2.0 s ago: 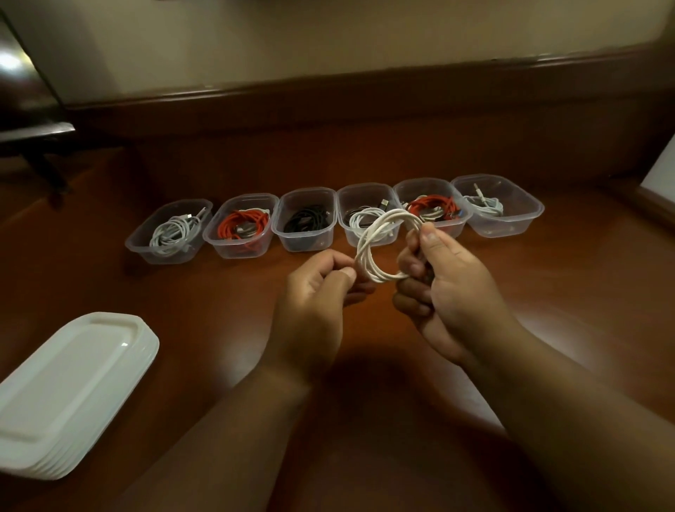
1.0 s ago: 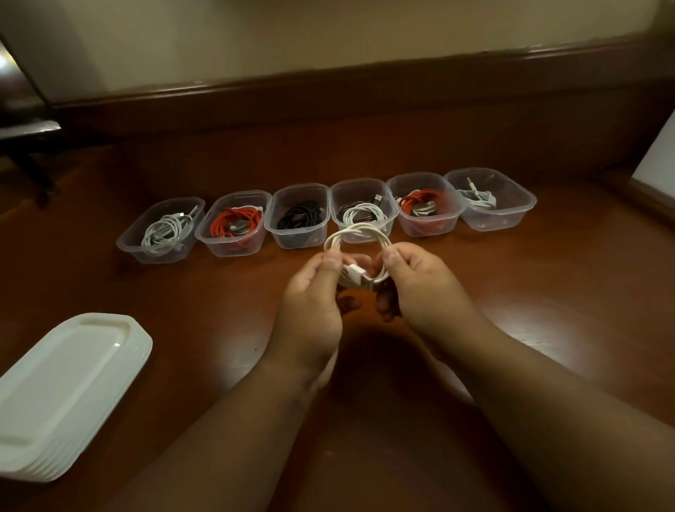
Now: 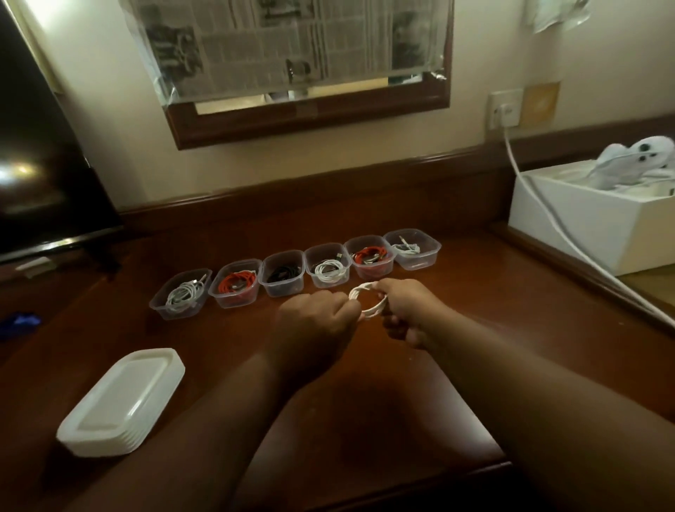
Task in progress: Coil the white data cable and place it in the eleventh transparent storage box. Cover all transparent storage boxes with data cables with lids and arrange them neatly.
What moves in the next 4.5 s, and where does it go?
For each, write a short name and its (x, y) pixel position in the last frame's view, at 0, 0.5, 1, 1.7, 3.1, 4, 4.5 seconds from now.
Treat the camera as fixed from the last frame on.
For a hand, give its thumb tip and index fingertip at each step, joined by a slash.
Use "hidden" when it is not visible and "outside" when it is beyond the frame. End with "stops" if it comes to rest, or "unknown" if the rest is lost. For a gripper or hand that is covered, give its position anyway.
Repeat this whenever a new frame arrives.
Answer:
coiled white data cable: (367, 301) (433, 272) (420, 223) (288, 394) stops
clear box with two white cables: (412, 249) (412, 249) (412, 249) (415, 247) (279, 396) (273, 397) (283, 394)
white plastic lid: (121, 394) (121, 394) (121, 394) (121, 394) (121, 394) (136, 392) (233, 365)
left hand: (356, 313)/(346, 315) (414, 299)/(408, 295) (419, 273)/(422, 247) (421, 275)/(421, 251) (255, 386)/(241, 342) (156, 383)/(160, 374) (249, 389)/(246, 376)
right hand: (375, 286)/(374, 303) (434, 256)/(438, 271) (426, 215)/(426, 220) (438, 246)/(440, 245) (306, 427)/(311, 344) stops

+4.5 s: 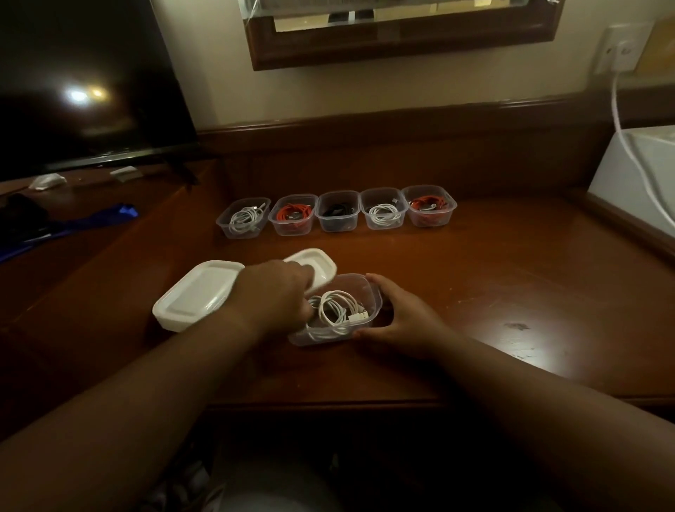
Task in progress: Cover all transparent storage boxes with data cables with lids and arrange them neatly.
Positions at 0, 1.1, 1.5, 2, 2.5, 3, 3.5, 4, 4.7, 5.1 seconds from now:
clear box with two white cables: (335, 310) (339, 314) (337, 313) (335, 313) (335, 318) (358, 298) (404, 251) (414, 239) (418, 245) (418, 245)
clear box with white cables: (244, 217) (244, 217) (244, 217) (244, 217) (244, 217) (244, 217) (246, 218) (247, 228) (332, 288) (332, 293)
white plastic lid: (295, 277) (337, 297) (335, 297) (336, 295) (336, 301) (356, 284) (403, 239) (413, 226) (419, 231) (419, 231)
left hand: (309, 298)/(307, 287) (362, 317)/(335, 266) (361, 322)/(338, 270) (361, 316)/(339, 270) (359, 324)/(338, 273) (341, 235)/(352, 244) (254, 229)/(246, 219) (268, 238)/(266, 228) (358, 270)/(361, 246) (332, 312)/(319, 255)
right hand: (353, 335)/(365, 270) (368, 295)/(367, 269) (366, 299)/(365, 271) (365, 299)/(366, 271) (373, 302)/(372, 272) (355, 297)/(345, 277) (400, 251)/(397, 243) (397, 241)/(399, 225) (337, 314)/(365, 246) (344, 322)/(365, 258)

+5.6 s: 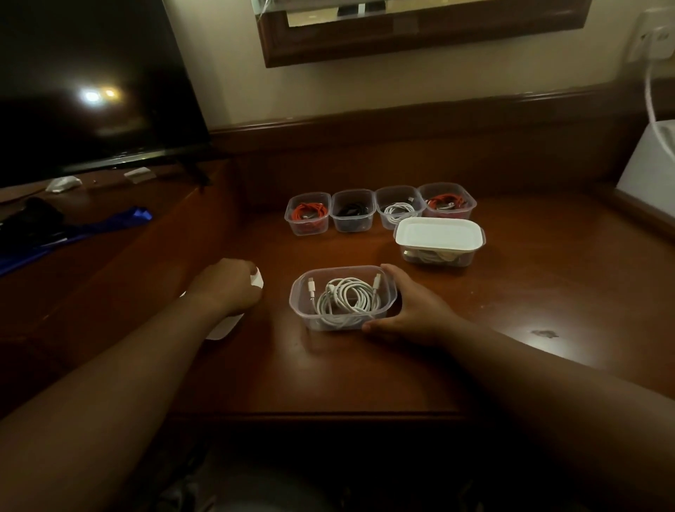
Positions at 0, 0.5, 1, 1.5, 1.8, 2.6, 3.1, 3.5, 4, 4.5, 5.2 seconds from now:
clear box with white cables: (344, 298) (343, 298) (352, 300) (353, 303) (351, 302) (349, 304) (314, 287) (266, 239) (260, 216) stops
clear box with red and white cables: (309, 213) (309, 213) (309, 213) (309, 213) (309, 213) (309, 213) (309, 213) (309, 213) (307, 211) (320, 255) (356, 304)
white plastic lid: (219, 297) (222, 296) (343, 282) (352, 288) (352, 287) (349, 290) (314, 274) (264, 230) (259, 208) stops
left hand: (254, 289)/(253, 269) (249, 282)/(255, 274) (361, 309)/(369, 295) (372, 305)/(355, 261) (372, 311)/(357, 263) (363, 292)/(362, 272) (326, 309)/(333, 265) (288, 245)/(272, 225) (270, 229)/(263, 208) (258, 284)/(257, 271) (234, 300)/(246, 298)
right hand: (361, 328)/(381, 261) (361, 327)/(382, 261) (360, 326)/(376, 263) (363, 326)/(380, 257) (383, 289)/(380, 259) (385, 281)/(375, 254) (351, 257)/(356, 255) (321, 227)/(320, 217) (312, 236)/(306, 215) (317, 288)/(332, 250) (374, 334)/(387, 273)

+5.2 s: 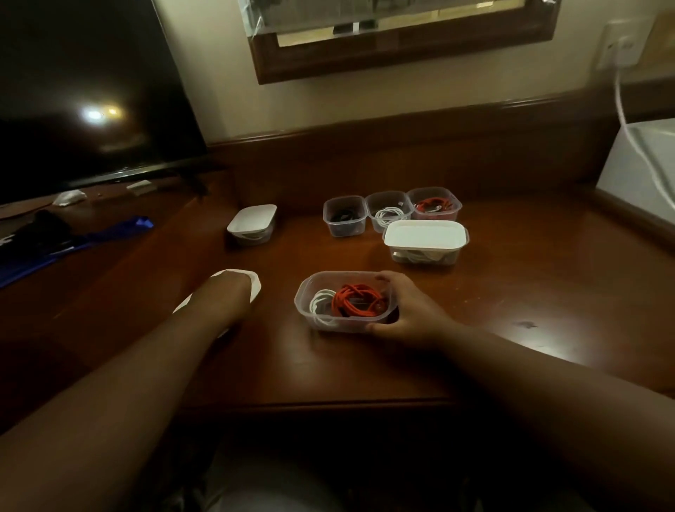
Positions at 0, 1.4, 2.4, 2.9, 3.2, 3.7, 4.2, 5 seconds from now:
clear box with red and white cables: (346, 301) (351, 304) (347, 302) (332, 293) (302, 269) (294, 238) (295, 218) (293, 223)
clear box with black cables: (345, 215) (345, 215) (345, 215) (345, 215) (345, 215) (345, 215) (345, 211) (322, 282)
white plastic lid: (218, 297) (349, 289) (347, 287) (330, 281) (299, 257) (293, 228) (295, 209) (293, 213)
left hand: (231, 302)/(243, 299) (370, 307)/(353, 264) (361, 303)/(362, 272) (329, 304)/(345, 286) (314, 291)/(308, 262) (287, 252)/(297, 232) (288, 231)/(296, 214) (239, 308)/(248, 290)
right hand: (362, 328)/(374, 271) (366, 318)/(375, 266) (374, 286)/(365, 259) (359, 282)/(355, 258) (333, 279)/(326, 259) (316, 252)/(312, 235) (331, 242)/(330, 218) (335, 313)/(343, 292)

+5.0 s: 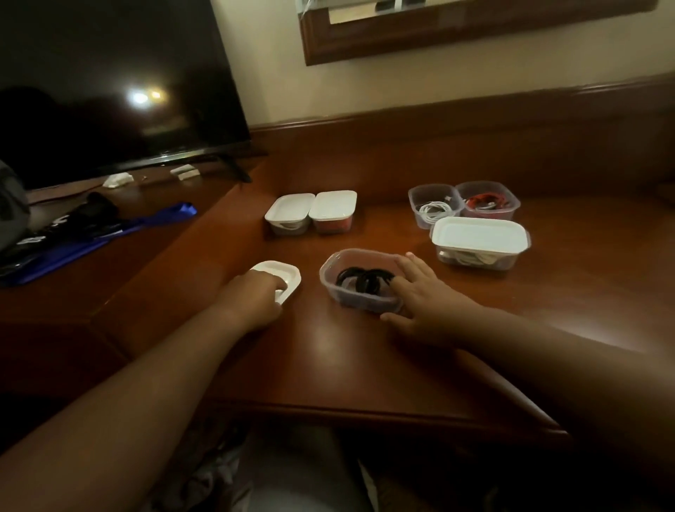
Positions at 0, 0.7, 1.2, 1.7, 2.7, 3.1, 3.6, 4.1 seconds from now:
clear box with black cables: (365, 281) (379, 315) (388, 316) (387, 318) (387, 318) (387, 318) (394, 321) (381, 253)
white plastic lid: (262, 291) (279, 279) (379, 299) (389, 303) (391, 305) (388, 305) (391, 309) (382, 240)
left hand: (278, 302)/(287, 283) (295, 289)/(302, 264) (384, 332)/(398, 315) (412, 328)/(404, 293) (421, 333)/(389, 274) (418, 334)/(389, 276) (377, 370)/(406, 329) (385, 274)/(392, 248)
right hand: (380, 317)/(388, 294) (405, 341)/(414, 300) (405, 342)/(430, 264) (403, 342)/(417, 277) (424, 284)/(411, 279) (415, 298)/(397, 266) (407, 274)/(416, 246) (426, 241)/(432, 214)

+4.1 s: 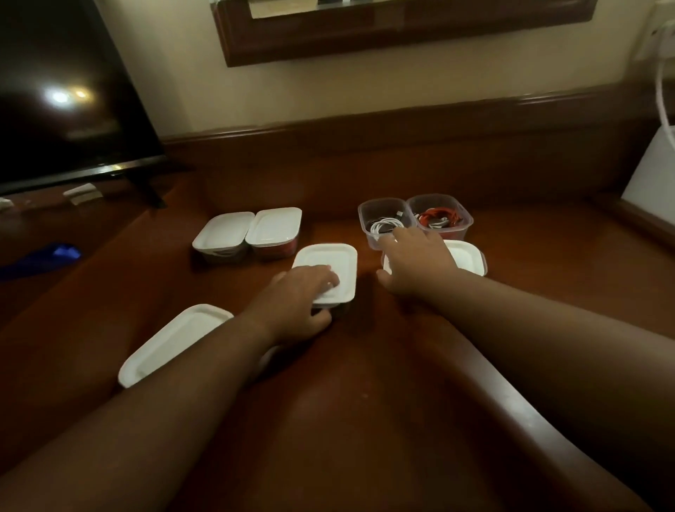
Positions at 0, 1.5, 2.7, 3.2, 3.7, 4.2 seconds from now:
clear box with two white cables: (438, 268) (476, 308) (468, 335) stops
clear box with black cables: (325, 287) (326, 239) stops
clear box with white and black cables: (386, 221) (387, 277) (321, 365) (323, 365) (330, 368) (330, 369)
white plastic lid: (438, 258) (480, 297) (469, 319) stops
white plastic lid: (324, 273) (326, 226) stops
white plastic lid: (174, 343) (174, 343) (187, 346) (196, 340) (314, 344) (327, 353)
left hand: (330, 312)/(337, 281) (326, 293)/(319, 275) (202, 370)/(207, 353) (208, 351)/(209, 337) (310, 385)/(323, 369) (356, 388)/(348, 333)
right hand: (375, 270)/(379, 238) (378, 313)/(367, 291) (337, 401)/(351, 332) (341, 401)/(359, 304) (342, 398)/(358, 304) (344, 394)/(356, 316)

